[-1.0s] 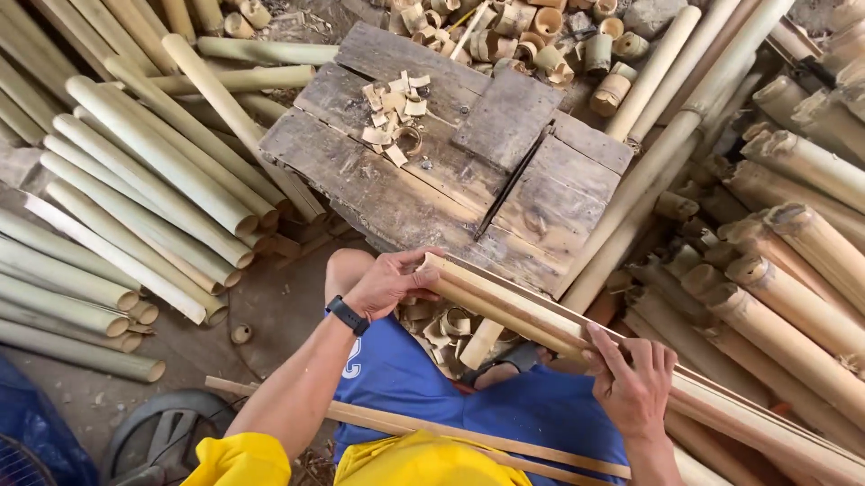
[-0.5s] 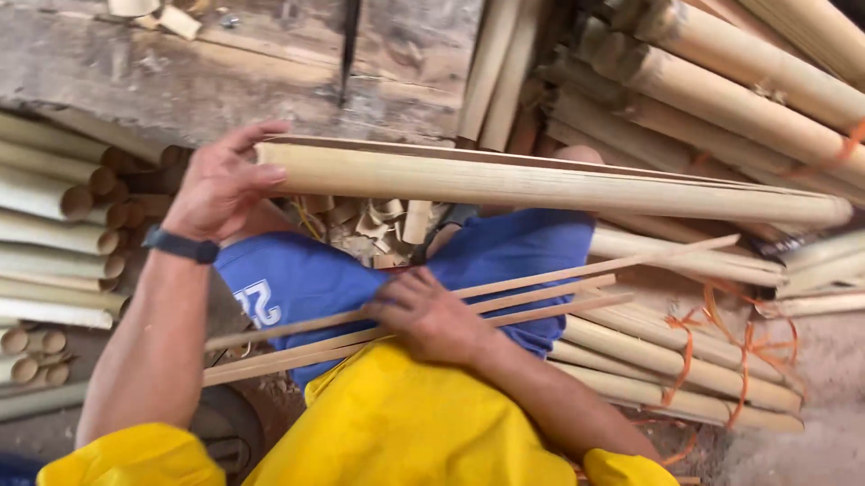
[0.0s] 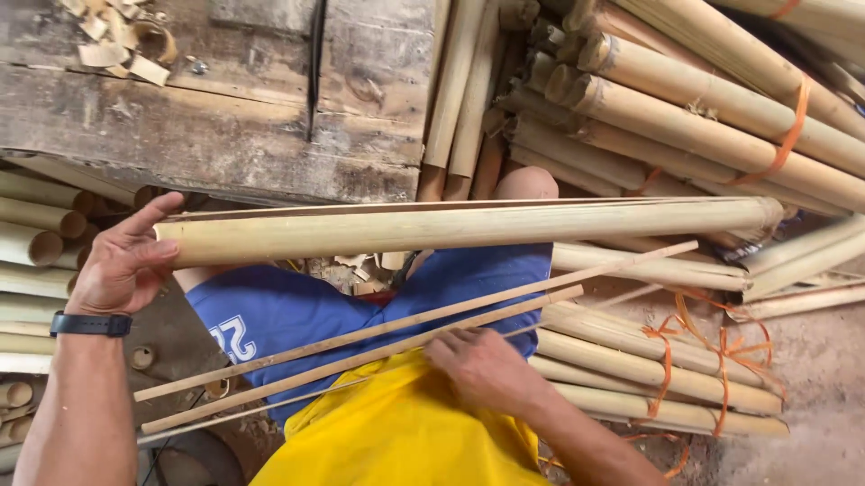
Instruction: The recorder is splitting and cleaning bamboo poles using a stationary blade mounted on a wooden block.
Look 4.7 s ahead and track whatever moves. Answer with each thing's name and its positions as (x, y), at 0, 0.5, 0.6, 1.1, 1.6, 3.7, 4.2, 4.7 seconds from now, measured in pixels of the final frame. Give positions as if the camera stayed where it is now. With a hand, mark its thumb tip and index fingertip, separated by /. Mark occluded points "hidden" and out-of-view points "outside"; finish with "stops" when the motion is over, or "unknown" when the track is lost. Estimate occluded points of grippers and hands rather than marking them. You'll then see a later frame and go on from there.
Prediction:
long split bamboo pole: (466, 224) (455, 213) (458, 212) (535, 195) (518, 159) (490, 150) (418, 229) (461, 213)
left hand: (173, 247)/(180, 202) (164, 225)/(178, 212) (162, 218)/(188, 215) (202, 158)/(209, 156) (445, 185)/(444, 141) (445, 164)/(432, 93) (291, 190)/(252, 173) (262, 215)/(222, 205)
right hand: (446, 367)/(437, 350) (530, 223)/(514, 210) (532, 213)/(513, 203) (547, 216)/(548, 164) (590, 200)/(616, 144) unknown

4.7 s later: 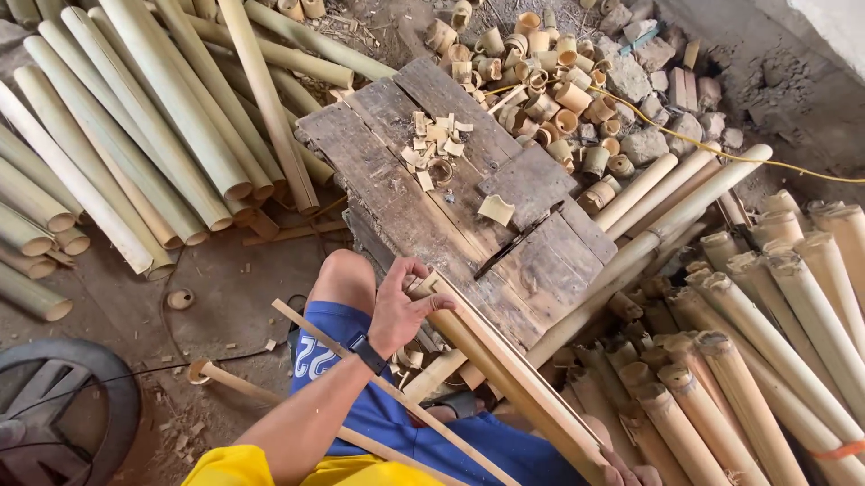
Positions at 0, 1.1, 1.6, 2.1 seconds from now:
long split bamboo pole: (534, 398) outside (617, 400) (595, 389)
left hand: (453, 302)/(431, 276) (576, 329)/(553, 279) (587, 329)/(577, 320) (552, 363)/(548, 351)
right hand: (613, 461)/(622, 462) outside (640, 475)/(664, 420) (608, 436)/(637, 400)

